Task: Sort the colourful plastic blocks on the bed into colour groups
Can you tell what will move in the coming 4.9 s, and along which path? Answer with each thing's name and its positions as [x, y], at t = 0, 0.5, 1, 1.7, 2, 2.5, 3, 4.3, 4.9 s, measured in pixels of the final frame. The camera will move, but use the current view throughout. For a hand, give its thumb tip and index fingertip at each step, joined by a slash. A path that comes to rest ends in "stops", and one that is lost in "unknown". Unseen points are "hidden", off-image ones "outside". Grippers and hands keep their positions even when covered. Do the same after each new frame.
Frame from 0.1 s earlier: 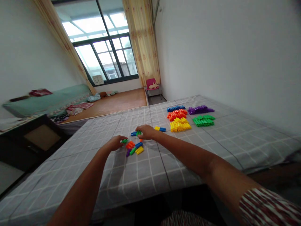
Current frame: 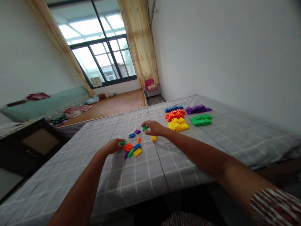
green block pair: [145, 129] [206, 105] [204, 113] [203, 113] [202, 114] hidden hidden hidden hidden
green block pair: [122, 144] [142, 125] [194, 114] [192, 115] [194, 115] [200, 113] [203, 107] [200, 114] hidden
left hand: [123, 147]/[126, 142] [143, 129]/[142, 124] [194, 118]/[194, 113] [194, 119]/[192, 113] [192, 117]/[194, 115] [201, 112]/[199, 106] [204, 111]/[201, 108] unknown
right hand: [146, 132]/[142, 128] [208, 107]/[206, 104] [205, 116]/[200, 110] [204, 115]/[200, 109] [205, 113]/[201, 109] [204, 114]/[199, 109] [205, 108]/[206, 107] [203, 117]/[198, 112] [206, 112]/[202, 108]

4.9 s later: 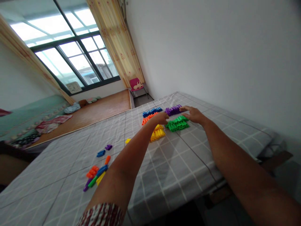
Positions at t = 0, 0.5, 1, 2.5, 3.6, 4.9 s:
blue block pair: [102, 171] [102, 171] [102, 171] [120, 146] hidden hidden
blue block pair: [134, 142] [134, 142] [134, 142] [134, 142] [134, 142] [127, 139]
left hand: [166, 123]/[169, 122] [160, 124]/[162, 118] [88, 165]/[92, 158] [95, 163]/[100, 160] [95, 161]/[100, 160] [105, 153]/[107, 149]
right hand: [182, 115]/[179, 110] [183, 111]/[181, 107] [176, 113]/[172, 108] [126, 148]/[120, 142] unknown

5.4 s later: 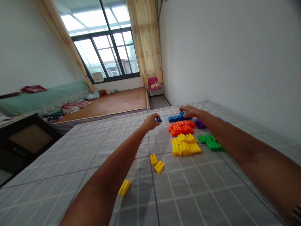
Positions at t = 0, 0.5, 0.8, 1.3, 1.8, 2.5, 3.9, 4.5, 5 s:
blue block pair: [159, 120] [174, 114] [175, 114] hidden hidden hidden hidden hidden hidden
yellow block pair: [124, 188] [124, 188] [124, 188] [124, 188] [124, 188] [127, 188] [153, 168] stops
yellow block pair: [154, 159] [154, 159] [154, 159] [154, 159] [154, 159] [154, 159] [166, 152] [169, 150] [172, 155]
left hand: [159, 124]/[159, 118] [174, 118]/[175, 114] [175, 119]/[175, 114] [137, 139]/[140, 136] [118, 176]/[127, 169] [125, 196]/[127, 187] [166, 154]/[165, 146] [166, 153]/[170, 145] [131, 159]/[133, 152]
right hand: [185, 117]/[180, 112] [183, 117]/[176, 111] [182, 117]/[176, 112] [169, 133]/[163, 132] [152, 158]/[154, 155] [169, 173]/[161, 161] [202, 136]/[196, 133] stops

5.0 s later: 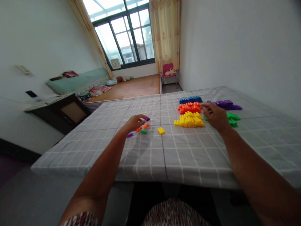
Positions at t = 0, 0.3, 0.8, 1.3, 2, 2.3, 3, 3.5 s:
yellow block pair: [161, 131] [162, 131] [178, 118] hidden hidden hidden hidden hidden
single orange block: [146, 126] [146, 126] [146, 126] [146, 126] [150, 128] [150, 128] [200, 96] [204, 97]
orange block trio: [139, 129] [139, 129] [139, 129] [139, 129] [139, 129] [138, 129] [171, 105] [183, 100]
left hand: [146, 122]/[147, 119] [128, 132]/[132, 130] [133, 132]/[138, 131] [125, 130]/[129, 128] [133, 130]/[136, 126] [136, 131]/[143, 129] [169, 109]/[171, 105] [181, 102]/[184, 101]
right hand: [203, 110]/[200, 106] [169, 133]/[164, 130] [175, 123]/[171, 116] [175, 124]/[173, 119] [150, 127]/[148, 126] [153, 131]/[148, 128] [197, 99]/[199, 95] [203, 100]/[204, 95]

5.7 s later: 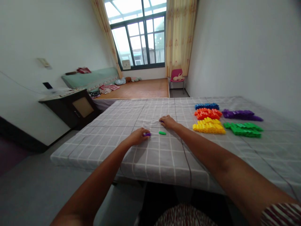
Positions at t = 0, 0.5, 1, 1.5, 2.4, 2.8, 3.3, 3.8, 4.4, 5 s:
purple block pair: [162, 121] [174, 124] [273, 102] [254, 112] hidden hidden hidden hidden hidden hidden
single purple block: [147, 134] [147, 136] [156, 123] [192, 114] [253, 109] [256, 114] hidden hidden hidden hidden
left hand: [147, 138]/[150, 134] [150, 138]/[151, 137] [157, 127]/[157, 123] [191, 118]/[194, 116] [251, 112]/[253, 107] [255, 115]/[253, 111] [243, 99]/[237, 102] [230, 109]/[233, 108] [228, 106]/[228, 107] [231, 101]/[226, 104]
right hand: [162, 124]/[159, 123] [173, 129]/[171, 125] [258, 101]/[259, 98] [254, 115]/[247, 110] [256, 114]/[250, 111] [263, 113]/[256, 112] [272, 111]/[264, 110] [269, 111]/[262, 109] [266, 112]/[258, 111] [265, 113]/[258, 111]

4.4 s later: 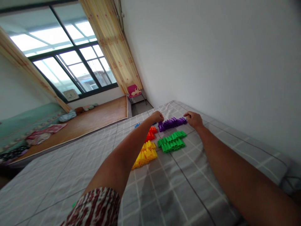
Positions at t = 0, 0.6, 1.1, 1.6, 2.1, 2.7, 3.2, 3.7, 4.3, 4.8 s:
single green block: [74, 205] [74, 205] [74, 205] [91, 195] [137, 158] [169, 140] hidden hidden hidden hidden
left hand: [161, 121]/[163, 121] [158, 118]/[158, 121] [63, 202]/[73, 194] [92, 202]/[97, 192] [129, 169]/[131, 161] [134, 172]/[139, 170] [165, 210]/[173, 195] [166, 201]/[172, 191] [188, 152]/[192, 147] [173, 154]/[174, 148]
right hand: [188, 116]/[184, 116] [188, 117]/[185, 116] [177, 115]/[172, 111] [101, 205]/[88, 200] [143, 163]/[135, 155] [170, 142]/[163, 137] [196, 131]/[196, 126] [189, 118]/[188, 118] [181, 114]/[181, 115] unknown

